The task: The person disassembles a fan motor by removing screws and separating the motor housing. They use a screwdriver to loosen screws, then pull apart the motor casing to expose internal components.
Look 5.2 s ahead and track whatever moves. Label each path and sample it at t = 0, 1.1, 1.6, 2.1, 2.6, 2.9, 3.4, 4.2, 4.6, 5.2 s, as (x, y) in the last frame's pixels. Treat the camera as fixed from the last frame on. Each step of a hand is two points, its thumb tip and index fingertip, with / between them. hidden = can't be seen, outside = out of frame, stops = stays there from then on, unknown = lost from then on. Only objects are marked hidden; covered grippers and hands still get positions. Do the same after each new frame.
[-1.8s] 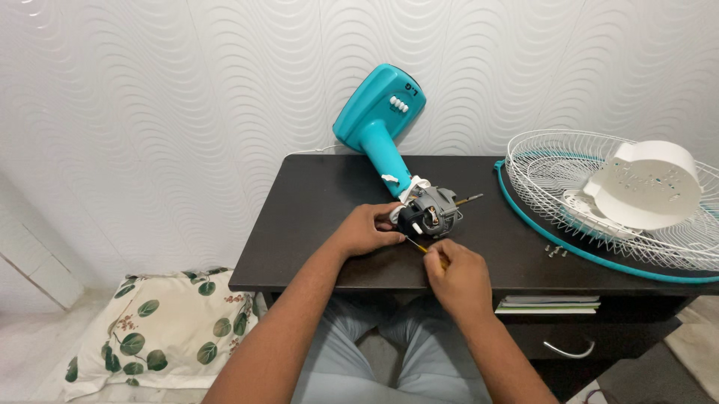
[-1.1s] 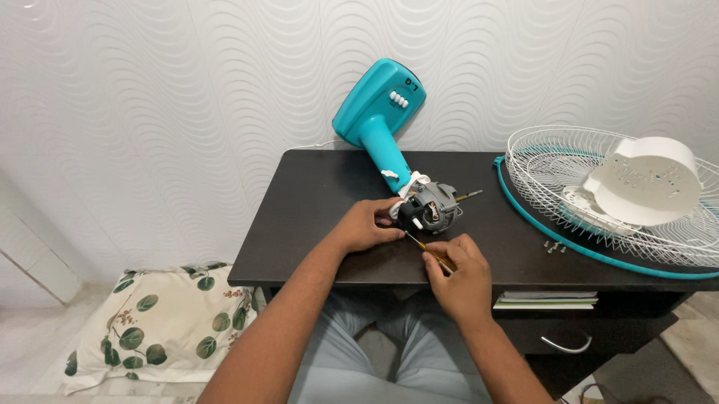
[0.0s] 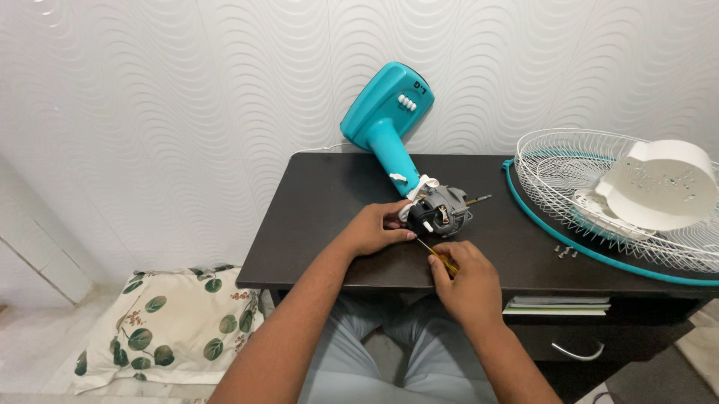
yellow-handled screwdriver: (437, 255) (428, 229) (428, 231) (427, 229) (427, 229) (424, 229) (426, 229) (437, 238) (534, 252) (600, 259)
left hand: (412, 237)/(414, 201) (404, 230)/(408, 202) (404, 232)/(410, 197) (400, 229)/(412, 192) (399, 229)/(413, 193) (398, 230)/(414, 195) stops
right hand: (432, 256)/(437, 249) (414, 236)/(424, 238) (414, 237)/(423, 240) (413, 236)/(422, 237) (412, 238)/(420, 237) (412, 233)/(425, 236) (412, 233)/(425, 235) (427, 244)/(438, 242) (519, 252)/(525, 245) (581, 261)/(590, 256)

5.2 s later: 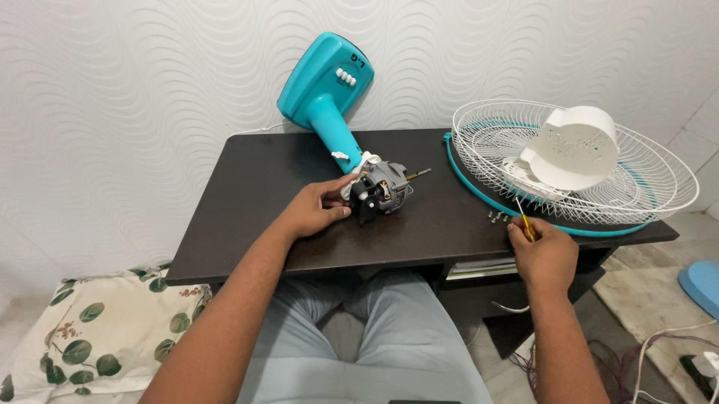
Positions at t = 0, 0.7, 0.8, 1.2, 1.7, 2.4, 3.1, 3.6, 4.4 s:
yellow-handled screwdriver: (526, 222) (509, 219) (509, 219) (516, 219) (407, 215) (372, 216) (378, 211) (395, 204) (406, 195)
black plastic gearbox cover: (364, 203) (364, 203) (364, 203) (364, 203) (364, 203) (365, 205) (365, 200) (367, 206) (380, 213)
right hand: (510, 226)/(518, 220) (498, 225)/(507, 219) (498, 225)/(506, 218) (504, 224)/(513, 220) (399, 217)/(406, 201) (353, 229)/(385, 187) (369, 214)/(381, 198) (382, 205)/(384, 200) (394, 203)/(393, 208)

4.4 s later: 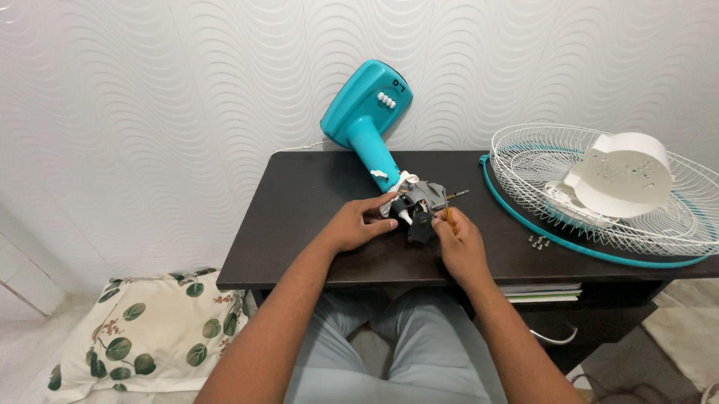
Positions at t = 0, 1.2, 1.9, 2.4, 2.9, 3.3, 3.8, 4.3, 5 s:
yellow-handled screwdriver: (448, 213) (486, 231) (470, 230) (483, 223) (422, 228) (422, 223) (431, 227) (449, 217) (433, 219)
black plastic gearbox cover: (420, 230) (477, 234) hidden hidden (510, 225) stops
white plastic gear shaft: (406, 217) (406, 217) (406, 217) (406, 217) (402, 215) (402, 215) (407, 220) (418, 228) (406, 228)
small cream plastic gear: hidden hidden hidden hidden hidden hidden (405, 218) (419, 228) (408, 228)
left hand: (394, 225)/(396, 192) (393, 225)/(395, 191) (393, 226)/(395, 193) (392, 225)/(393, 193) (390, 225)/(392, 192) (392, 225)/(394, 192) (392, 226)/(392, 192) (376, 198)/(371, 179) (410, 250)/(406, 213)
right hand: (436, 221)/(435, 226) (490, 246)/(486, 225) (467, 237)/(477, 222) (476, 223)/(481, 221) (410, 217)/(413, 233) (407, 221)/(413, 231) (414, 228)/(422, 237) (442, 230)/(437, 232) (426, 226)/(424, 237)

